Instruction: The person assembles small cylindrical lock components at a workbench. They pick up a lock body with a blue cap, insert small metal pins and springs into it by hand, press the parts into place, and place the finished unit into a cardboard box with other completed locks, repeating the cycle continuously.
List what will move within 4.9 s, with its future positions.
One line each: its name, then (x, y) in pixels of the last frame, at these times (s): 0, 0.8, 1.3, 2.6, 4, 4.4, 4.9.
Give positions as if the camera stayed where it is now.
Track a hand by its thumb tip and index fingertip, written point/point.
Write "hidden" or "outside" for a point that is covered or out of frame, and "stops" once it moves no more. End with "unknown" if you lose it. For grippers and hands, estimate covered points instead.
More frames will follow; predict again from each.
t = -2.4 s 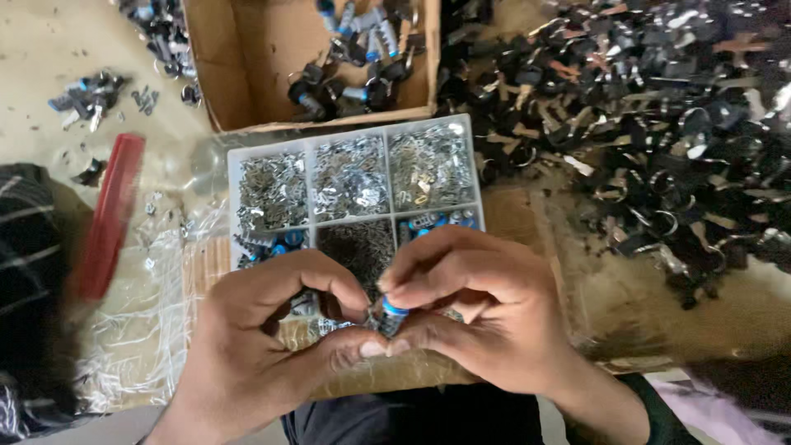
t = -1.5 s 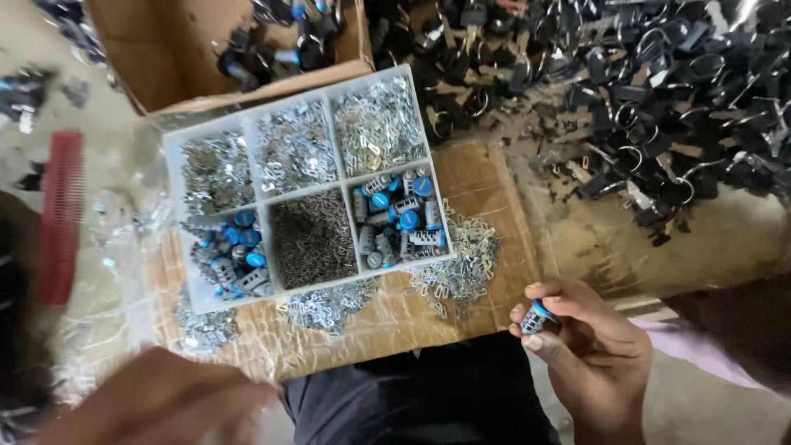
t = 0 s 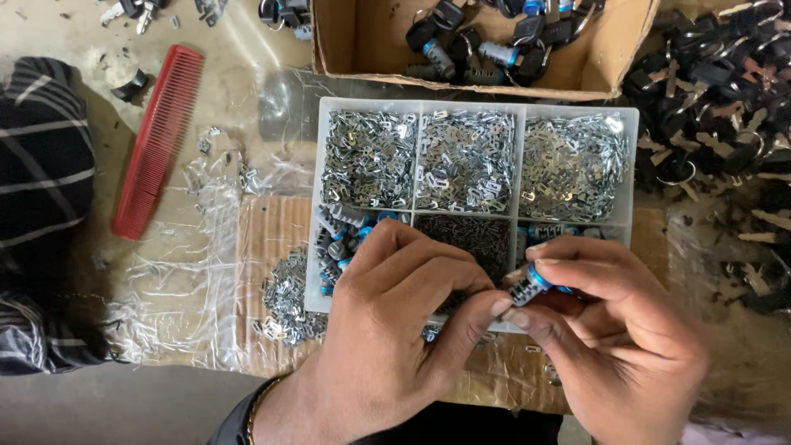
grey lock cylinder with blue cap: (529, 286) (529, 295) (523, 296) (544, 320) (462, 437) (474, 429) (474, 436)
left hand: (498, 307)/(482, 288) (507, 289)/(482, 271) (519, 316)/(488, 290) (473, 319)/(458, 295) (406, 440)/(391, 436) outside (378, 380)/(351, 316)
right hand: (528, 307)/(548, 261) (520, 314)/(547, 272) (515, 313)/(540, 282) (556, 358)/(588, 321) outside/(473, 410) outside/(485, 411) (489, 416)/(469, 387)

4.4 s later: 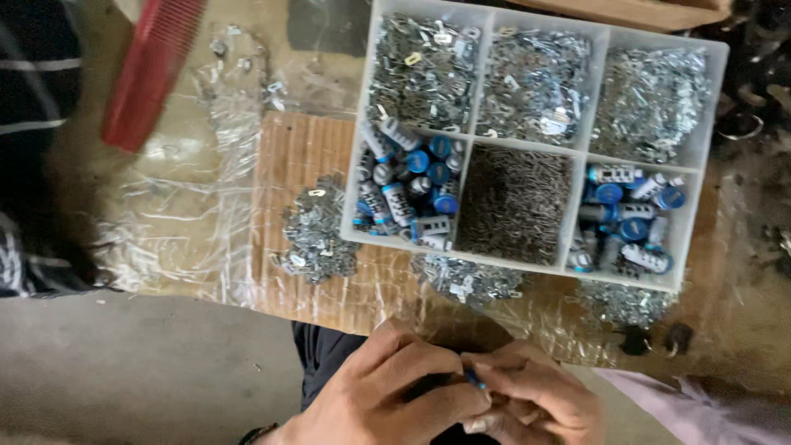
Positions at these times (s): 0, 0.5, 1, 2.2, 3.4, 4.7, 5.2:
grey lock cylinder with blue cap: (476, 384) (462, 393) (492, 410) (529, 425) (463, 405) (468, 442) (526, 404)
left hand: (448, 419)/(454, 398) (388, 330)/(367, 262) (384, 393)/(397, 369) (512, 421)/(512, 385) (433, 444)/(442, 420) outside/(468, 417) (453, 399)/(469, 368)
right hand: (484, 406)/(488, 368) (488, 374)/(469, 346) (473, 430)/(485, 377) (501, 439)/(512, 403) (466, 430)/(470, 393) (465, 442)/(469, 409) (502, 433)/(515, 375)

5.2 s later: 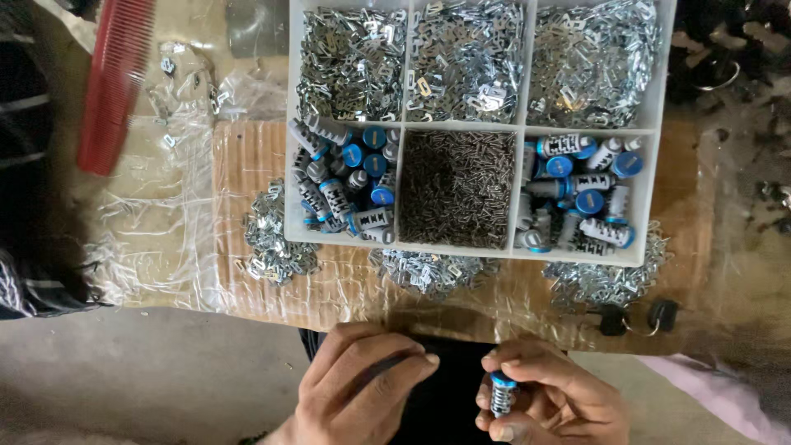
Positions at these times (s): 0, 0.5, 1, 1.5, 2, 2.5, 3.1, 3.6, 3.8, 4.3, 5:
grey lock cylinder with blue cap: (502, 393) (417, 420) (388, 395) (411, 376) (453, 385) (657, 388) (447, 389) (412, 52) outside stops
grey lock cylinder with blue cap: (607, 231) (607, 231) (607, 231) (607, 231) (607, 231) (607, 231) (607, 231) (609, 223) (610, 220) (529, 174) (531, 212)
pair of black-headed keys on a ring: (638, 319) (638, 319) (638, 319) (638, 319) (638, 319) (657, 317) (396, 397) (372, 87) outside stops
left hand: (433, 391)/(442, 359) (410, 426)/(415, 416) (356, 346)/(335, 306) (422, 398)/(400, 395) (430, 427)/(444, 404) (601, 347)/(604, 315) (442, 354)/(428, 348) (426, 218)/(430, 209) (453, 200)/(454, 181) (470, 219)/(472, 190) (503, 214)/(487, 202)
right hand: (499, 422)/(510, 363) (467, 403)/(465, 376) (470, 415)/(462, 357) (458, 407)/(462, 353) (460, 406)/(460, 362) (674, 366)/(647, 361) (459, 375)/(455, 352) (601, 246)/(616, 220) (609, 221)/(599, 190) (529, 229)/(534, 177) (519, 251)/(554, 205)

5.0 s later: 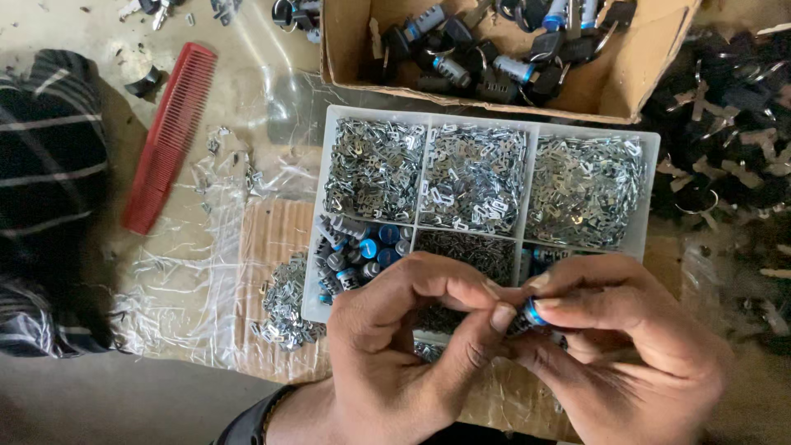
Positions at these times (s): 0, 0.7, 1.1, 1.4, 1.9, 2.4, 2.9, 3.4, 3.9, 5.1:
grey lock cylinder with blue cap: (525, 316) (526, 314) (515, 309) (534, 286) (526, 304) (531, 285) (529, 306) (528, 297) (528, 316) (528, 304)
left hand: (501, 311)/(486, 299) (499, 310)/(481, 303) (497, 303)/(466, 317) (471, 276)/(478, 244) (496, 304)/(469, 300) (469, 279)/(475, 256) (505, 300)/(475, 290) (491, 305)/(475, 274) (504, 313)/(450, 292) (497, 308)/(476, 278)
right hand: (515, 338)/(548, 303) (517, 329)/(548, 307) (513, 319)/(536, 299) (530, 309)/(563, 255) (532, 319)/(552, 286) (524, 302)/(549, 261) (523, 318)/(551, 287) (530, 310)/(554, 271) (517, 329)/(554, 306) (520, 315)/(546, 287)

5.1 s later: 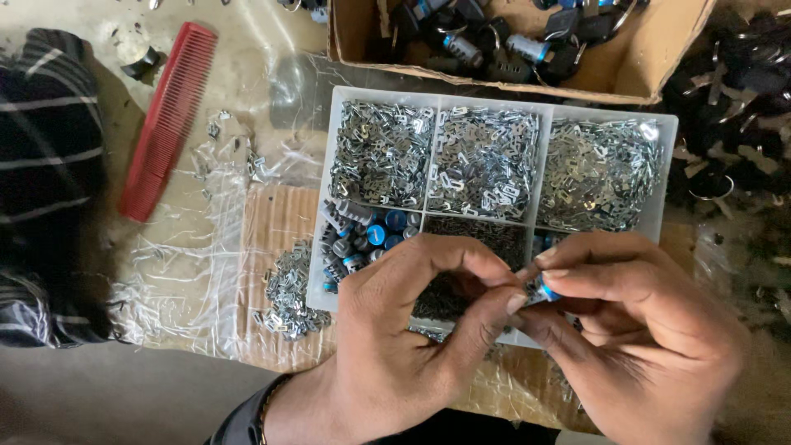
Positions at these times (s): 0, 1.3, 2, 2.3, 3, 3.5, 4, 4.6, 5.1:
grey lock cylinder with blue cap: (539, 292) (535, 287) (599, 444) (554, 432) (666, 365) outside outside outside outside
left hand: (506, 297)/(485, 266) (487, 306)/(499, 285) (746, 133)/(756, 127) (653, 292)/(757, 280) (524, 405)/(540, 390) (499, 414)/(500, 360) (429, 414)/(422, 409) outside (474, 440)/(497, 421)
right hand: (528, 305)/(556, 275) (541, 307)/(559, 271) outside/(620, 435) outside/(570, 427) (641, 394)/(686, 361) outside/(662, 423) outside outside outside

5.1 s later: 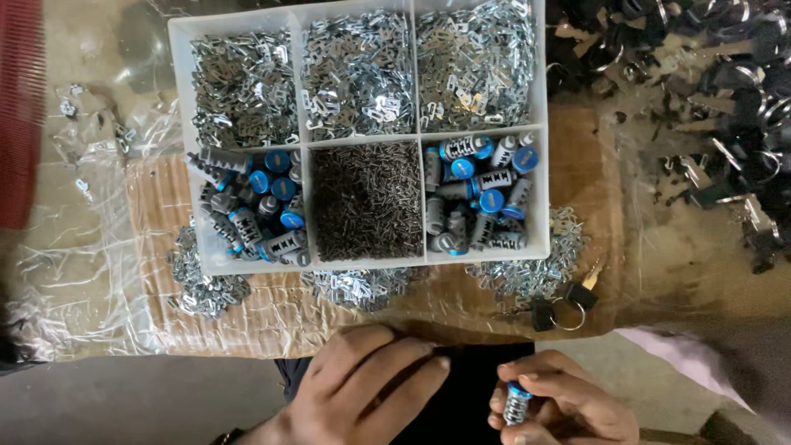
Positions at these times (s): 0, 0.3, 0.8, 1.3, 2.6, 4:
grey lock cylinder with blue cap: (517, 403) (466, 390) (429, 382) (402, 394) (530, 412) (452, 381)
left hand: (431, 376)/(448, 352) (437, 406)/(430, 406) (372, 406)/(365, 389) (345, 401)/(340, 359) (462, 342)/(470, 299) (423, 420)/(405, 410)
right hand: (514, 429)/(529, 379) (472, 418)/(477, 368) (439, 411)/(440, 364) (417, 403)/(407, 372) (529, 429)/(538, 384) (461, 412)/(461, 363)

